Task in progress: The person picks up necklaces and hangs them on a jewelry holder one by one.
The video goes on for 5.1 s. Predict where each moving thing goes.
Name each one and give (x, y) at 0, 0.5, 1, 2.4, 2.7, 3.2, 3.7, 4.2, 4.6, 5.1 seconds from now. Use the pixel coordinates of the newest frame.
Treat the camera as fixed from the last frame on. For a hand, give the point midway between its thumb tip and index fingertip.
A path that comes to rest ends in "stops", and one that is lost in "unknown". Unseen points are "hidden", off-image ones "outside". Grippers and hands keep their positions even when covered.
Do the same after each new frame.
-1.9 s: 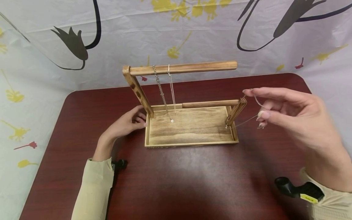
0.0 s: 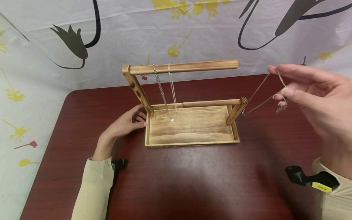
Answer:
thin silver chain necklace with pendant: (267, 93) (265, 86) (257, 79) (239, 75) (237, 73) (224, 75) (213, 78) (205, 81) (197, 83) (193, 89)
right hand: (286, 81) (285, 73) (277, 65) (251, 58) (246, 57) (234, 59) (221, 65) (209, 67) (200, 71) (191, 75)

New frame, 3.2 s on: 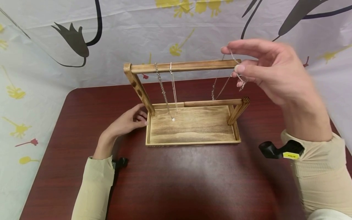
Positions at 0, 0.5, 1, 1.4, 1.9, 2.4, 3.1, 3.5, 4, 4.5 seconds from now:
thin silver chain necklace with pendant: (226, 75) (215, 78) (207, 81) (199, 82) (195, 88) (187, 88) stops
right hand: (237, 59) (223, 64) (211, 67) (203, 70) (193, 74) (184, 81) (180, 86) (180, 88) (185, 92) (193, 94)

